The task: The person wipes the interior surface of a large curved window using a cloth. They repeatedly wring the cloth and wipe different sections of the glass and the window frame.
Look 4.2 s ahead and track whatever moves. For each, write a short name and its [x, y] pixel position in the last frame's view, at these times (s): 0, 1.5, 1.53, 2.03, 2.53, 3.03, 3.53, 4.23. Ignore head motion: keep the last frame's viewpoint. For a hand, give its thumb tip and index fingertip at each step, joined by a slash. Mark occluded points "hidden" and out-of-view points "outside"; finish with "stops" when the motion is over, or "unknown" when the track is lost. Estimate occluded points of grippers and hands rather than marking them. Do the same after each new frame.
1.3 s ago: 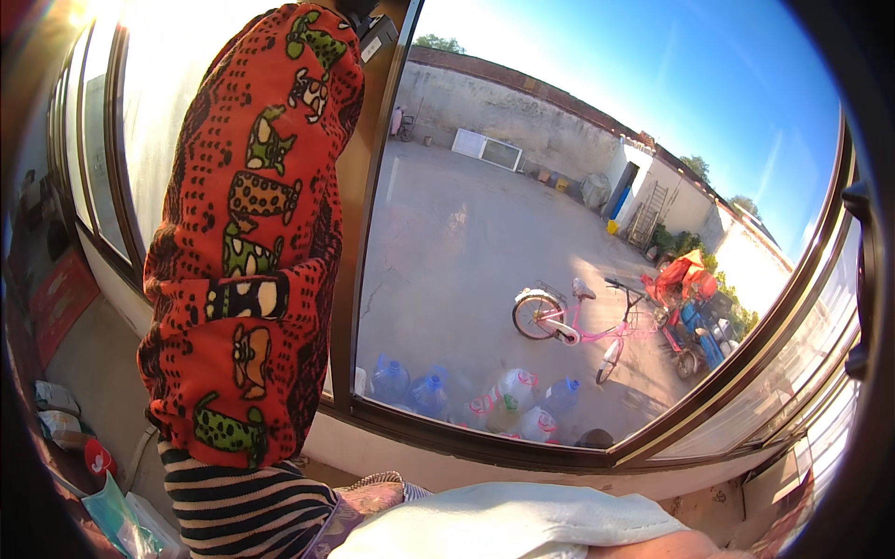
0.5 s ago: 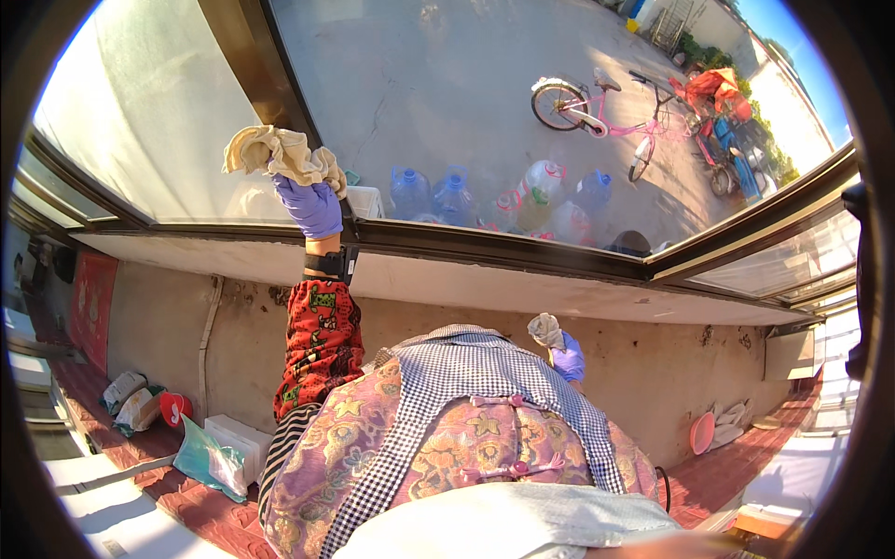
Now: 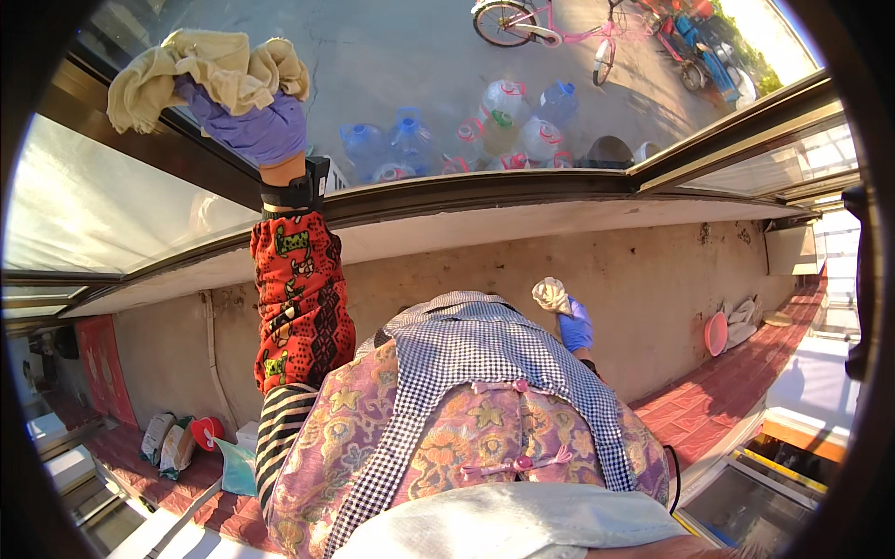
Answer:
cream cloth: [210, 70] [517, 136] [531, 124] [574, 185] [693, 123] [592, 174] [528, 174] [296, 228]
beige cloth: [551, 295] [588, 321] [587, 320] [573, 362] [578, 349] [612, 353] [623, 346] [623, 312]
left hand: [265, 73]/[247, 75] [495, 147]/[515, 135] [506, 134]/[526, 119] [561, 197]/[568, 188] [667, 109]/[693, 105] [585, 190]/[595, 183] [524, 194]/[532, 188] [301, 227]/[284, 218]
right hand: [558, 309]/[562, 297] [592, 336]/[597, 326] [592, 335]/[597, 326] [573, 376]/[581, 369] [581, 364]/[585, 356] [615, 366]/[618, 359] [625, 358]/[628, 350] [627, 324]/[627, 318]

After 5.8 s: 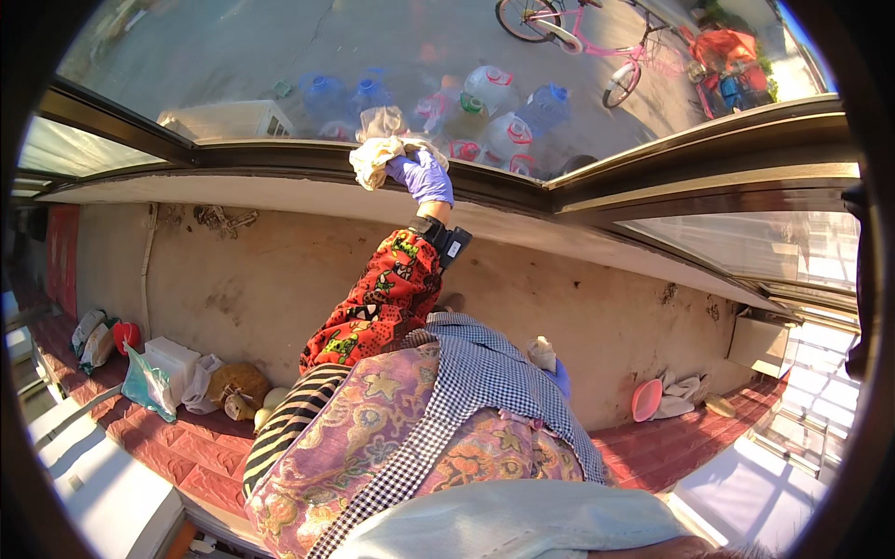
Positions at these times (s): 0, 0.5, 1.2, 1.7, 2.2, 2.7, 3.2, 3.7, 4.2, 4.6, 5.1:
cream cloth: [385, 154] [444, 128] [481, 166] [538, 166] [476, 128] [536, 167] [597, 76] [714, 105] [524, 167] [461, 162] [499, 168]
beige cloth: [541, 354] [550, 371] [537, 387] [527, 385] [518, 392] [520, 373] [510, 388] [535, 367] [549, 400] [551, 386] [550, 383]
left hand: [419, 147]/[387, 144] [467, 151]/[433, 121] [473, 189]/[488, 169] [525, 177]/[550, 173] [450, 157]/[478, 126] [523, 185]/[536, 179] [549, 113]/[603, 96] [680, 80]/[725, 68] [521, 181]/[534, 173] [446, 178]/[460, 171] [489, 195]/[503, 173]
right hand: [539, 368]/[544, 359] [547, 383]/[551, 375] [532, 400]/[539, 392] [523, 398]/[530, 392] [513, 405]/[519, 399] [516, 388]/[522, 381] [504, 400]/[512, 395] [529, 381]/[535, 375] [542, 412]/[546, 407] [543, 398]/[550, 392] [544, 396]/[550, 389]

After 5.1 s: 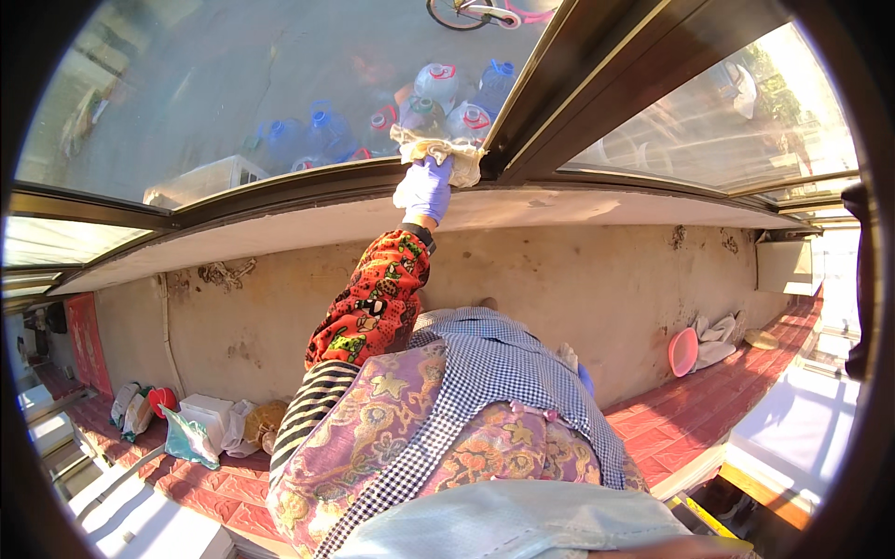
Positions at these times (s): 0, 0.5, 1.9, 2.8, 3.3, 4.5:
cream cloth: [442, 154] [275, 177] [275, 154] [426, 53] [501, 67] [482, 66]
beige cloth: [566, 356] [562, 345] hidden [582, 289] [680, 194] [686, 77]
left hand: [440, 182]/[447, 158] [287, 189]/[277, 179] [278, 143]/[253, 150] [435, 80]/[435, 40] [542, 75]/[500, 29] [532, 75]/[491, 41]
right hand: [562, 370]/[568, 362] [547, 347]/[552, 337] [540, 327]/[545, 317] [578, 300]/[585, 294] [680, 200]/[686, 191] [670, 98]/[673, 78]

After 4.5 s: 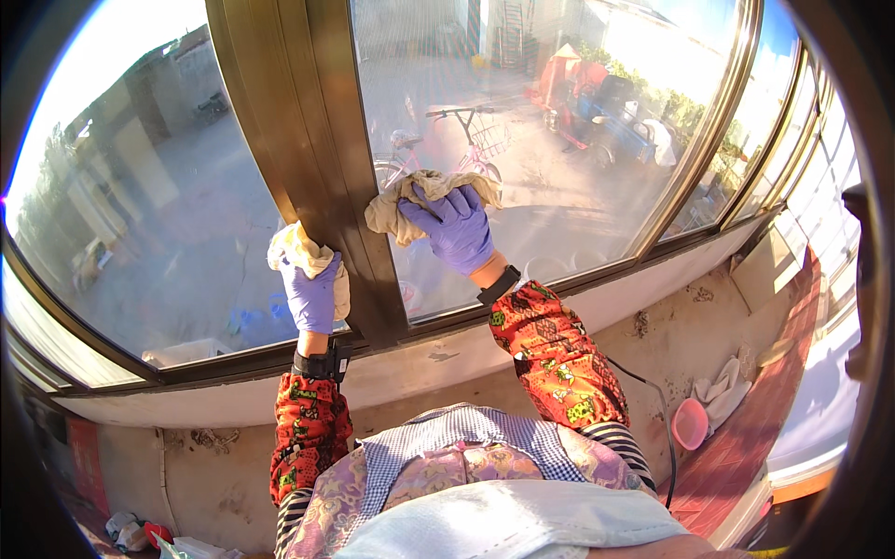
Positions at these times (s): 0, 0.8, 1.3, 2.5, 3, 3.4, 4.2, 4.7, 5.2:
cream cloth: [305, 261] [307, 259] [313, 257] [396, 322] [404, 329] [411, 323] [414, 298] [410, 324] [431, 309]
beige cloth: [424, 196] [473, 201] [482, 229] [469, 277] [440, 294] [459, 282] [465, 271] [461, 281] [463, 288]
left hand: [336, 256]/[310, 242] [338, 257]/[314, 244] [337, 255]/[314, 240] [399, 292]/[401, 287] [413, 287]/[417, 279] [420, 292]/[417, 283] [454, 307]/[433, 281] [409, 292]/[417, 283] [440, 278]/[445, 270]
right hand: [423, 221]/[405, 207] [500, 184]/[475, 170] [495, 212]/[485, 203] [493, 264]/[475, 259] [457, 286]/[435, 275] [464, 275]/[459, 266] [476, 265]/[474, 253] [490, 263]/[486, 258] [463, 280]/[463, 262]

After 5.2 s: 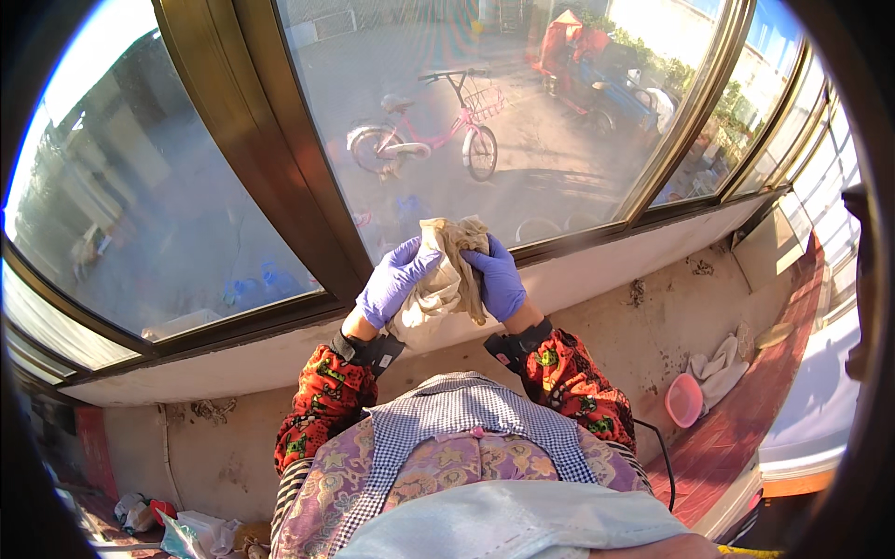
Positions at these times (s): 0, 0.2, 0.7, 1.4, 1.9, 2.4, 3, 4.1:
cream cloth: [428, 284] [408, 264] [292, 207] [299, 216] [297, 221] [269, 247] [255, 248] [230, 276]
beige cloth: [461, 259] [486, 223] outside hidden hidden hidden outside hidden
left hand: [437, 251]/[443, 240] [406, 248]/[405, 228] [257, 211]/[246, 197] [319, 208]/[274, 194] [308, 210]/[268, 198] [274, 235]/[251, 230] [253, 232]/[236, 226] [238, 248]/[226, 244]
right hand: [462, 250]/[462, 230] [504, 213]/[508, 194] [488, 23]/outside unknown

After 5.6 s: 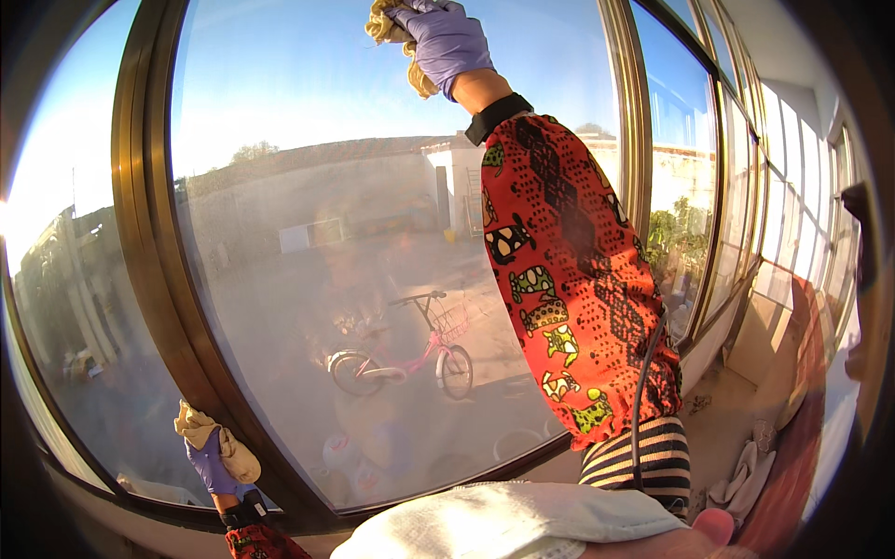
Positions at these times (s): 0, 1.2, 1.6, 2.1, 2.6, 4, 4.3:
cream cloth: [217, 439] [226, 424] [223, 424] [222, 458] [217, 464] [223, 447] [210, 453]
beige cloth: [399, 31] [334, 77] [260, 174] [529, 123] [607, 159] [419, 169] [550, 145]
left hand: [212, 429]/[202, 422] [226, 411]/[212, 401] [221, 412]/[209, 402] [209, 432]/[204, 427] [205, 447]/[202, 442] [216, 435]/[210, 429] [203, 441]/[200, 436]
right hand: [406, 18]/[394, 13] [347, 83]/[335, 55] [269, 189]/[253, 179] [541, 114]/[536, 95] [606, 171]/[610, 151] [433, 182]/[414, 160] [559, 154]/[558, 122]

